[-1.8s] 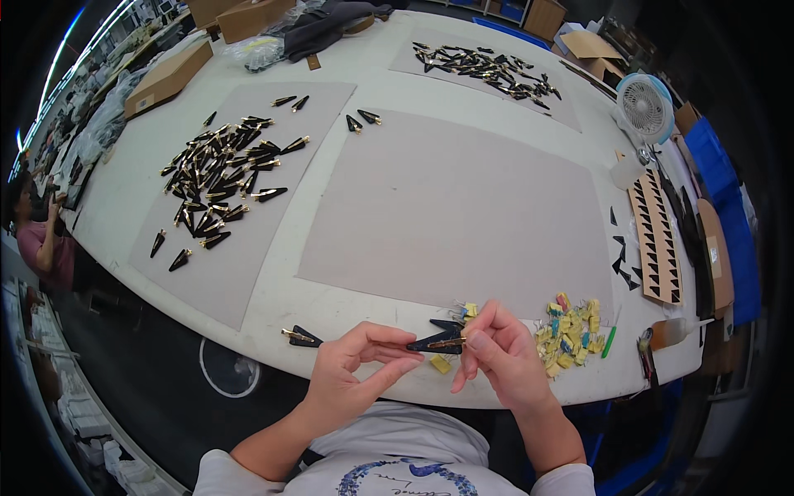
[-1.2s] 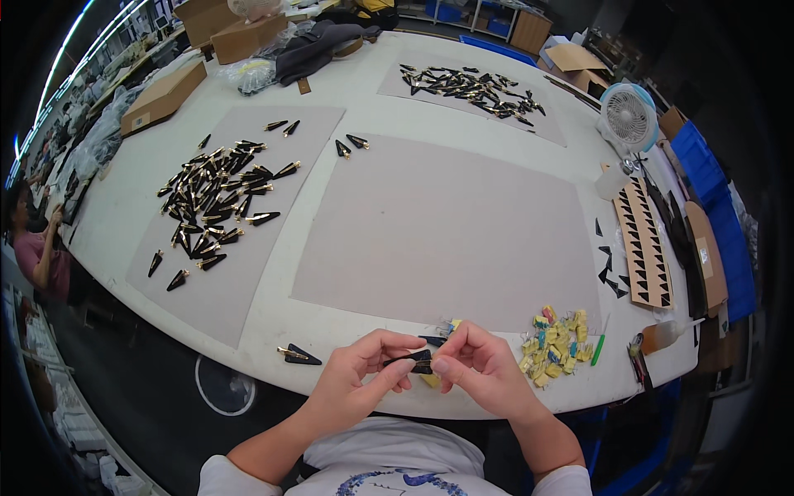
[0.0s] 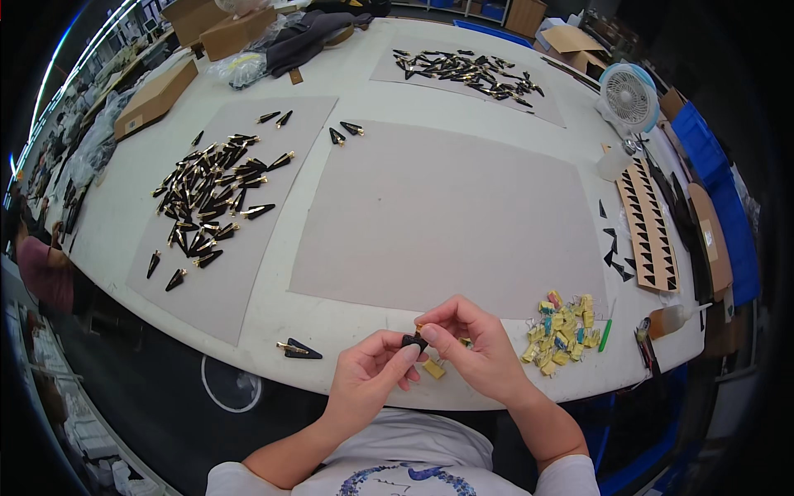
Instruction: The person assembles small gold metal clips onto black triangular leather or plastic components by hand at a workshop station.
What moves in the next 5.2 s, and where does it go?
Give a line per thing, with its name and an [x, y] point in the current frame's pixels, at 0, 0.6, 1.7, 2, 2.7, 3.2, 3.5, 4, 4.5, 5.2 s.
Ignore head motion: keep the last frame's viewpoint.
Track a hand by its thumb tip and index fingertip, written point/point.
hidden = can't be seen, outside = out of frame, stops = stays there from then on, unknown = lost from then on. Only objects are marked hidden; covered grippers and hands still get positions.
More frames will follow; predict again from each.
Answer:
black triangular hair clip with gold clasp: [414, 342] [400, 355] [407, 360] [411, 355] [401, 362] [399, 362] [399, 360] [396, 357] [399, 351] [396, 360]
left hand: [411, 351]/[419, 346] [402, 365]/[411, 347] [371, 371]/[368, 364] [346, 392]/[337, 390] [396, 369]/[392, 365] [393, 370]/[393, 367] [397, 369]/[392, 363] [389, 359]/[393, 354] [298, 315]/[307, 288] [397, 365]/[395, 363]
right hand: [426, 332]/[422, 327] [425, 362]/[431, 368] [432, 369]/[443, 372] [439, 357]/[447, 367] [422, 363]/[433, 370] [420, 362]/[433, 370] [419, 361]/[430, 369] [422, 356]/[432, 364] [432, 341]/[436, 355] [416, 360]/[428, 369]

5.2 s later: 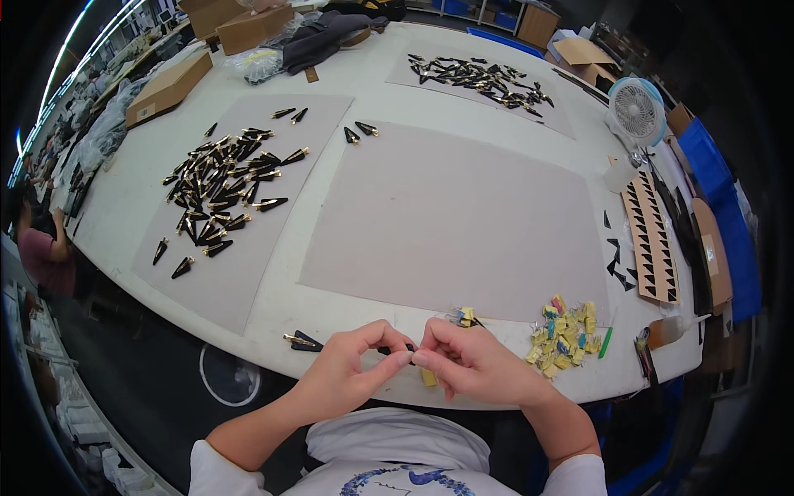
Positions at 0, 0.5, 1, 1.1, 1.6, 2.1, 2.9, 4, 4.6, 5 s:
black triangular hair clip with gold clasp: [404, 351] [378, 312] [414, 302] [414, 302] [414, 302] [409, 349] [400, 363] [386, 362] [381, 361] [378, 360]
yellow binder clip: [428, 377] [433, 370] [402, 336] [401, 339] [407, 358] [432, 371] [433, 378] [431, 370] stops
left hand: [403, 358]/[401, 357] [370, 330]/[373, 317] [403, 347]/[403, 305] [401, 349]/[401, 307] [403, 365]/[406, 326] [383, 380]/[393, 360] [413, 380]/[400, 378] [407, 372]/[398, 370] stops
right hand: [422, 354]/[433, 364] [448, 375]/[457, 371] [418, 352]/[422, 343] [420, 351]/[422, 338] [415, 377]/[418, 368] [445, 379]/[448, 380] [448, 379]/[455, 397] [442, 372]/[454, 391] stops

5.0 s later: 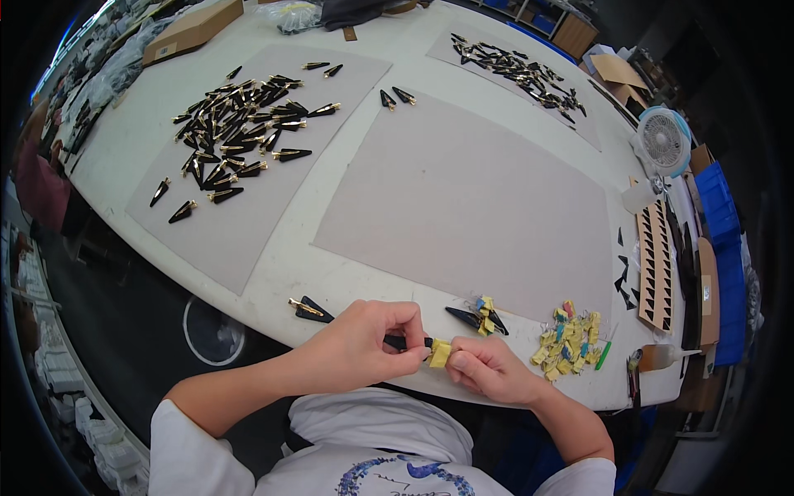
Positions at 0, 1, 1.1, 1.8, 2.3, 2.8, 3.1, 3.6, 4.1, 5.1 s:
black triangular hair clip with gold clasp: [407, 343] [397, 342] [398, 341] [395, 342] [398, 343] [413, 342] [430, 333] [454, 322] [483, 312] [483, 312]
yellow binder clip: [439, 355] [440, 357] [440, 356] [438, 355] [440, 353] [440, 351] [451, 342] [463, 342] [493, 338] hidden
black triangular hair clip with gold clasp: [311, 310] [311, 310] [311, 310] [311, 310] [311, 310] [311, 310] [311, 310] [318, 310] [419, 308] [447, 327]
left hand: [423, 358]/[414, 354] [419, 355]/[405, 352] [418, 357]/[407, 354] [419, 357]/[402, 353] [421, 354]/[404, 351] [418, 335]/[402, 346] [407, 307]/[420, 318] [293, 299]/[300, 275] [405, 315]/[416, 296] [431, 338]/[448, 305]
right hand: [453, 359]/[458, 379] [451, 361]/[456, 379] [452, 361]/[457, 380] [450, 360]/[457, 380] [451, 357]/[457, 379] [452, 354]/[461, 379] [464, 342]/[465, 371] [472, 359]/[485, 365] [493, 353]/[499, 348] [460, 321]/[464, 327]

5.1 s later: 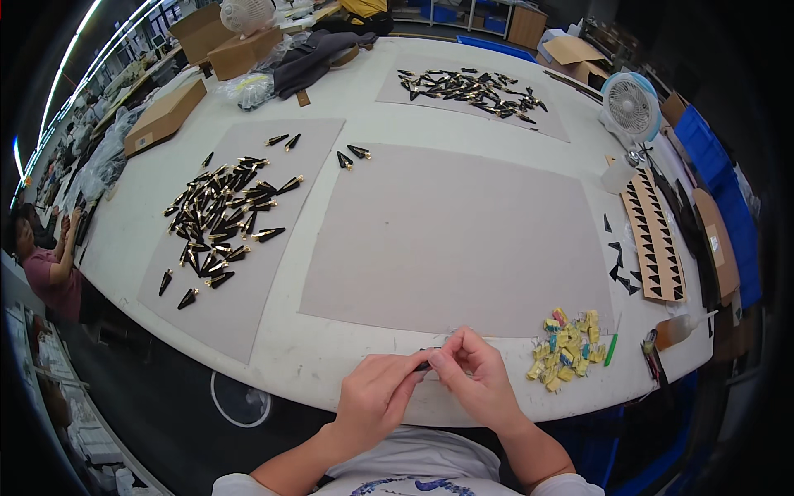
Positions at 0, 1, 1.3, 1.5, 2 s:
left hand: [414, 377]/[421, 346] [418, 383]/[427, 370] [418, 380]/[428, 368] [422, 379]/[430, 371] [421, 374]/[428, 364]
right hand: [435, 357]/[442, 361] [435, 357]/[429, 352] [434, 362]/[430, 359] [433, 362]/[429, 359] [442, 349]/[430, 348]

